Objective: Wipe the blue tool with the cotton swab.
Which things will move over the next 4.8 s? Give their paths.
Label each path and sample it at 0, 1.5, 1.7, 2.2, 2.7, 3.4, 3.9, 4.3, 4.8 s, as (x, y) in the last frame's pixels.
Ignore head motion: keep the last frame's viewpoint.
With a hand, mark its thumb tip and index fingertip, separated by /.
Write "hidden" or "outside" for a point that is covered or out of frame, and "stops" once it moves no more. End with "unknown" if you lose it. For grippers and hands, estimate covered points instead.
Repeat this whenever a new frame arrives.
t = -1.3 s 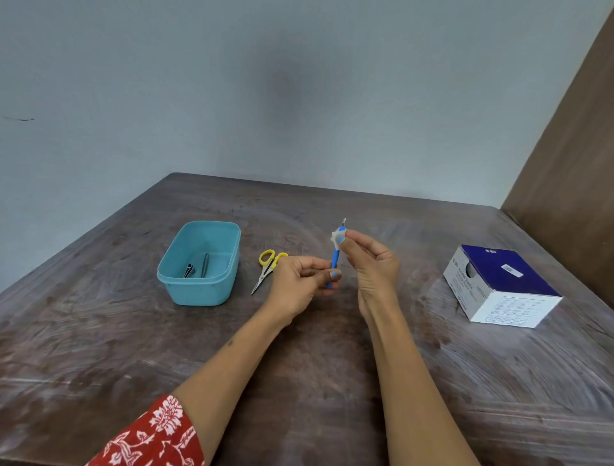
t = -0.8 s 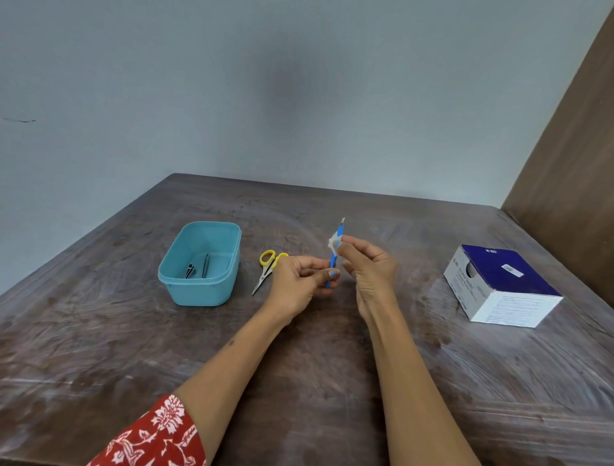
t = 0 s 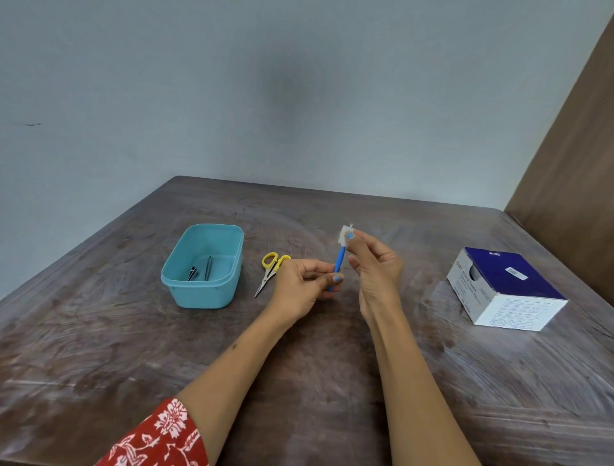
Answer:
thin blue cuticle tool: (341, 257) (343, 257) (338, 256) (338, 252) (336, 252) (334, 246) (338, 251) (340, 246) (334, 239)
small white swab pad: (345, 234) (355, 235) (352, 237) (358, 235) (351, 232) (344, 233) (342, 236) (341, 238) (331, 245)
left hand: (338, 278)/(337, 269) (331, 275)/(331, 269) (325, 270)/(328, 264) (318, 263)/(322, 252) (322, 265)/(324, 256) (322, 265)/(326, 258) (329, 268)/(332, 259) (333, 267)/(332, 260) (326, 265)/(328, 260)
right hand: (346, 236)/(349, 230) (358, 235)/(357, 233) (355, 237)/(353, 236) (359, 235)/(358, 234) (344, 238)/(347, 235) (349, 234)/(341, 235) (341, 239)/(346, 227) (340, 239)/(342, 230) (330, 244)/(329, 240)

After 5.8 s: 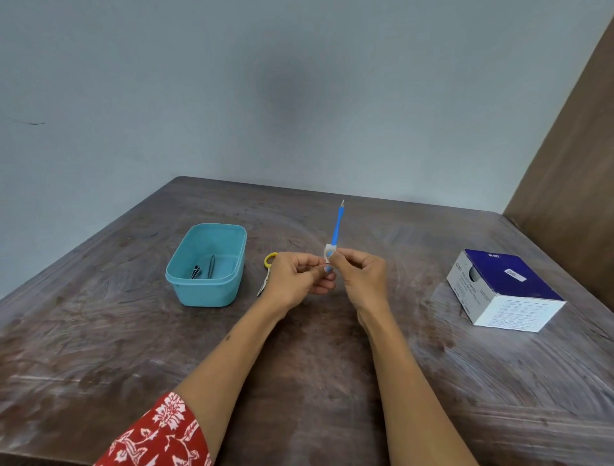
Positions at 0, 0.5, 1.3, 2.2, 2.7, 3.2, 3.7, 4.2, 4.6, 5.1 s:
thin blue cuticle tool: (335, 235) (320, 240) (316, 254) (306, 253) stops
small white swab pad: (329, 252) (320, 260) (314, 275) (306, 289) (310, 274) (310, 276) (308, 279) (309, 274) (306, 283) (309, 273)
left hand: (329, 269)/(330, 265) (317, 249)/(320, 246) (317, 248)/(323, 251) (307, 243)/(313, 246) stops
right hand: (328, 249)/(329, 248) (317, 260)/(314, 261) (312, 273)/(310, 277) (306, 286)/(306, 292) (307, 272)/(307, 277) (308, 274)/(308, 280) (307, 275)/(307, 282) (307, 273)/(306, 276) (305, 279)/(305, 284) (308, 272)/(306, 278)

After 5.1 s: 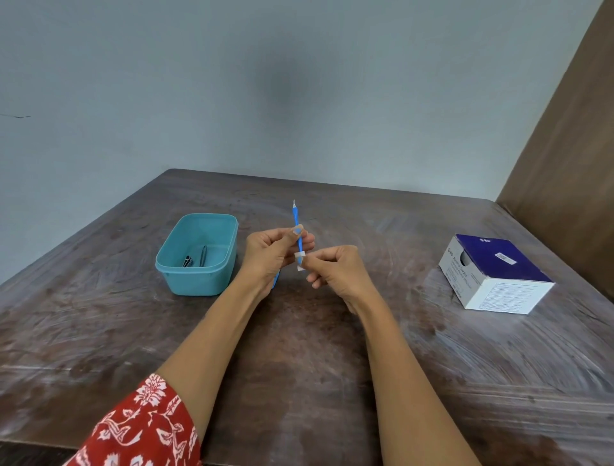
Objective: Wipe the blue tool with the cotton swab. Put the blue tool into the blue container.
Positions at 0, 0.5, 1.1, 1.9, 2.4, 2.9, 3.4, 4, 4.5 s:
thin blue cuticle tool: (299, 237) (297, 237) (298, 233) (327, 263) (312, 245) (229, 203) (207, 243) hidden hidden
small white swab pad: (300, 260) (299, 266) (324, 245) (335, 232) (349, 233) (334, 239) stops
left hand: (299, 229)/(307, 232) (299, 229)/(306, 231) (299, 227)/(304, 229) (329, 261)/(333, 262) (315, 241)/(317, 241) (235, 190)/(231, 191) (206, 245)/(199, 243) (228, 271)/(179, 211) (235, 258)/(185, 230)
right hand: (299, 260)/(298, 265) (297, 264)/(296, 268) (323, 246)/(322, 250) (335, 226)/(333, 229) (351, 227)/(349, 227) (339, 232)/(339, 229) stops

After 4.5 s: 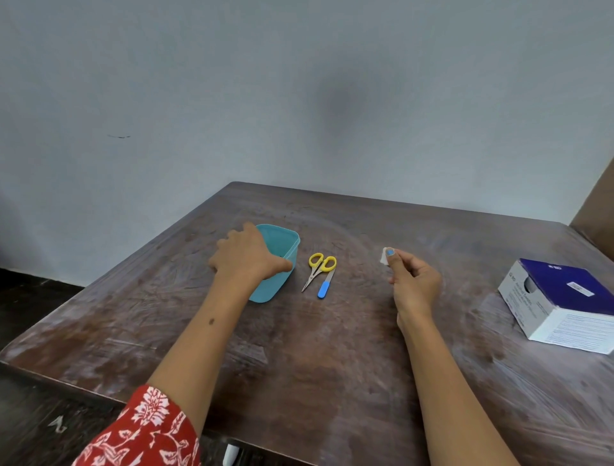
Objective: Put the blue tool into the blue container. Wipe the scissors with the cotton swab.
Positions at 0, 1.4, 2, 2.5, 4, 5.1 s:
nail file with blue handle: (327, 281) (361, 242) (376, 248) (378, 255) (377, 261) (378, 268)
left hand: (290, 266)/(248, 238) (356, 247)/(359, 236) (369, 261)/(371, 254) (372, 273)/(371, 260) (367, 278)/(369, 269) (367, 283)/(373, 274)
right hand: (391, 248)/(390, 249) (392, 249)/(390, 248) (379, 250)/(376, 244) (382, 248)/(381, 245) (384, 257)/(381, 250) (382, 264)/(382, 260)

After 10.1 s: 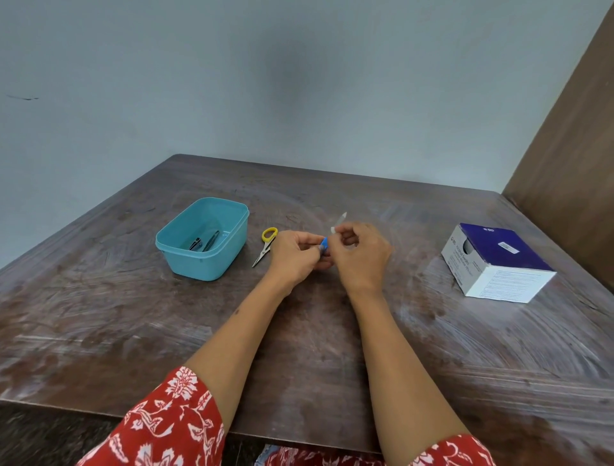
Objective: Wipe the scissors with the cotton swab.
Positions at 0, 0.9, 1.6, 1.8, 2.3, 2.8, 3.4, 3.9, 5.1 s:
small white swab pad: (333, 231) (339, 224) (335, 230) (340, 227) (327, 233) (345, 224) (339, 222) (311, 242) (310, 229)
nail file with blue handle: (329, 237) (332, 238) (331, 240) (332, 240) (334, 241) (336, 242) (318, 227) (320, 224) (309, 223)
left hand: (320, 251)/(327, 245) (321, 251)/(325, 246) (322, 252)/(327, 247) (322, 253)/(326, 249) (319, 254)/(327, 246) (326, 256)/(329, 249) (314, 243)/(318, 236) (313, 247)/(321, 236) (312, 229)/(315, 230)
right hand: (334, 232)/(334, 230) (343, 226)/(340, 224) (337, 232)/(335, 230) (342, 229)/(341, 227) (327, 235)/(330, 236) (350, 226)/(349, 222) (344, 228)/(339, 222) (316, 244)/(314, 238) (314, 242)/(311, 238)

